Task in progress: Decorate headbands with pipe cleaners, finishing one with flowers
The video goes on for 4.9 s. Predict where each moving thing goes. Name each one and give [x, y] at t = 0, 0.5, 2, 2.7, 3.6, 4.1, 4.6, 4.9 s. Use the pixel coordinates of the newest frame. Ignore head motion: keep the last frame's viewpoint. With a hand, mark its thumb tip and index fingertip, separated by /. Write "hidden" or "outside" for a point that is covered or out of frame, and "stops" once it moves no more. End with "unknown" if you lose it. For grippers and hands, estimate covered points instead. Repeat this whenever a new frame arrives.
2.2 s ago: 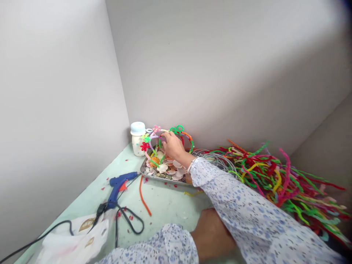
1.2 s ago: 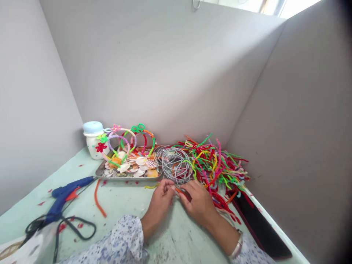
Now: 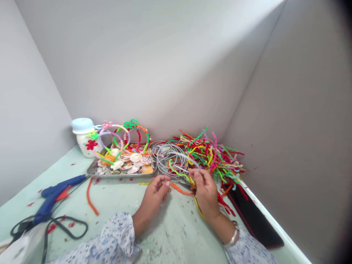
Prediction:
bare gray headband: [190, 159] [206, 158] [197, 165] [199, 162] [189, 162] [190, 160] [123, 210] [130, 210]
left hand: [170, 181]/[170, 180] [170, 181]/[171, 176] [166, 178]/[169, 185] [174, 184]/[174, 195] [174, 186]/[178, 191] [172, 185]/[174, 189] [166, 178]/[167, 180] [174, 187]/[175, 197]
right hand: [196, 174]/[192, 172] [194, 185]/[185, 183] [183, 181]/[179, 181] [178, 183]/[177, 184] [180, 181]/[180, 176] [183, 180]/[181, 183] [216, 157]/[211, 158] [190, 176]/[187, 174]

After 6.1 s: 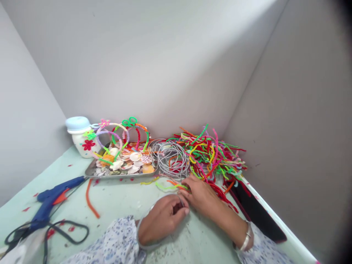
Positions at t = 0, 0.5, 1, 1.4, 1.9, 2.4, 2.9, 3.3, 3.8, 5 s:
bare gray headband: [141, 238] [140, 239] [136, 230] [135, 227] [130, 233] [127, 232] [129, 232] [137, 243] [164, 245] [164, 245]
pale pink pipe cleaner: hidden [193, 185] [206, 168] [194, 171] [188, 171] [181, 165] [195, 170] [199, 168] [194, 167] [187, 160]
orange pipe cleaner: [176, 185] [183, 171] [199, 173] [188, 180] [194, 175] [186, 166] [186, 166] [186, 166] hidden hidden
lime green pipe cleaner: [168, 189] [178, 165] [225, 146] [211, 152] [202, 150] hidden hidden hidden hidden hidden
left hand: [188, 210]/[189, 212] [187, 208]/[189, 213] [184, 194]/[184, 204] [182, 190]/[187, 199] [185, 195]/[188, 202] [179, 187]/[182, 193] [182, 191]/[185, 194] [185, 202]/[187, 200] [183, 199]/[189, 203] [178, 186]/[178, 192]
right hand: [183, 190]/[182, 188] [186, 176]/[189, 184] [209, 154]/[204, 156] [196, 162]/[193, 165] [195, 165]/[193, 164] [189, 173]/[186, 166] [194, 170]/[189, 178] [196, 170]/[192, 178] [188, 171]/[186, 181] [179, 169]/[178, 174]

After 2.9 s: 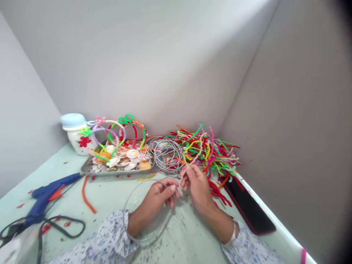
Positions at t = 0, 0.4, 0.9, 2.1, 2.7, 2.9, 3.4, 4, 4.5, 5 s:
bare gray headband: [125, 226] [132, 236] [159, 238] stops
pale pink pipe cleaner: [190, 165] [193, 163] [188, 162] [182, 156] stops
left hand: [177, 185]/[180, 188] [180, 196]/[182, 194] [178, 193]/[183, 197] [173, 181]/[173, 187] [170, 182]/[171, 188] [166, 183]/[168, 189] [167, 184]/[165, 192] [167, 176]/[169, 186] [171, 180]/[169, 191] [171, 180]/[171, 191]
right hand: [188, 165]/[184, 173] [190, 165]/[186, 172] [182, 166]/[181, 175] [174, 165]/[173, 169] [174, 165]/[174, 172] stops

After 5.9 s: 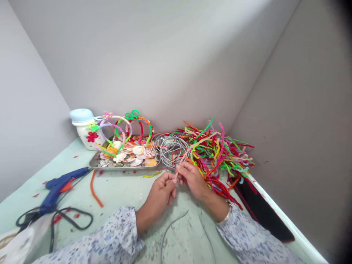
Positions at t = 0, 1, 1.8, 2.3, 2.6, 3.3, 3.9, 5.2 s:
left hand: [178, 179]/[177, 185] [178, 177]/[178, 184] [178, 179]/[178, 184] [176, 176]/[177, 184] [178, 176]/[178, 184] [180, 179]/[180, 183] [181, 182]/[182, 185] [181, 186]/[183, 186]

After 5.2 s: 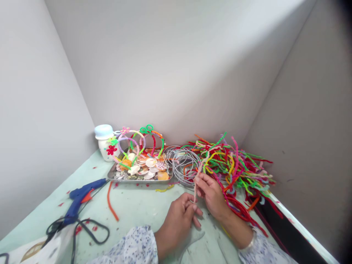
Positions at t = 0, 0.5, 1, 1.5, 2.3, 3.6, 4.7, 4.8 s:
pale pink pipe cleaner: [199, 171] [200, 170] [200, 171] [198, 155] [192, 169] [194, 169] [201, 167] [201, 167]
left hand: [196, 204]/[198, 204] [196, 202]/[198, 202] [199, 207]/[198, 207] [196, 202]/[194, 207] [196, 202]/[193, 208] [195, 201]/[193, 210] [194, 200]/[192, 206] [194, 201]/[194, 206]
right hand: [196, 177]/[196, 185] [197, 177]/[196, 185] [199, 176]/[198, 184] [192, 184]/[192, 189] [192, 182]/[189, 188] [193, 181]/[192, 188] [195, 179]/[191, 184] [197, 178]/[192, 183]

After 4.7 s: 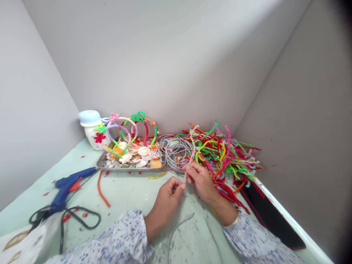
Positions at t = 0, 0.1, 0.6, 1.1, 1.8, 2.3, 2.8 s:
pale pink pipe cleaner: [193, 154] [193, 154] [196, 155] [199, 154] [201, 155] [199, 157] [182, 181]
left hand: [185, 185]/[183, 190] [185, 185]/[184, 190] [186, 187]/[182, 194] [185, 187]/[185, 192] [187, 189]/[186, 197] [190, 192]/[190, 201] [184, 181]/[184, 193]
right hand: [187, 165]/[182, 171] [189, 164]/[183, 170] [195, 161]/[189, 167] [198, 159]/[192, 165] [202, 158]/[195, 164] [198, 159]/[194, 165] [184, 170]/[180, 174]

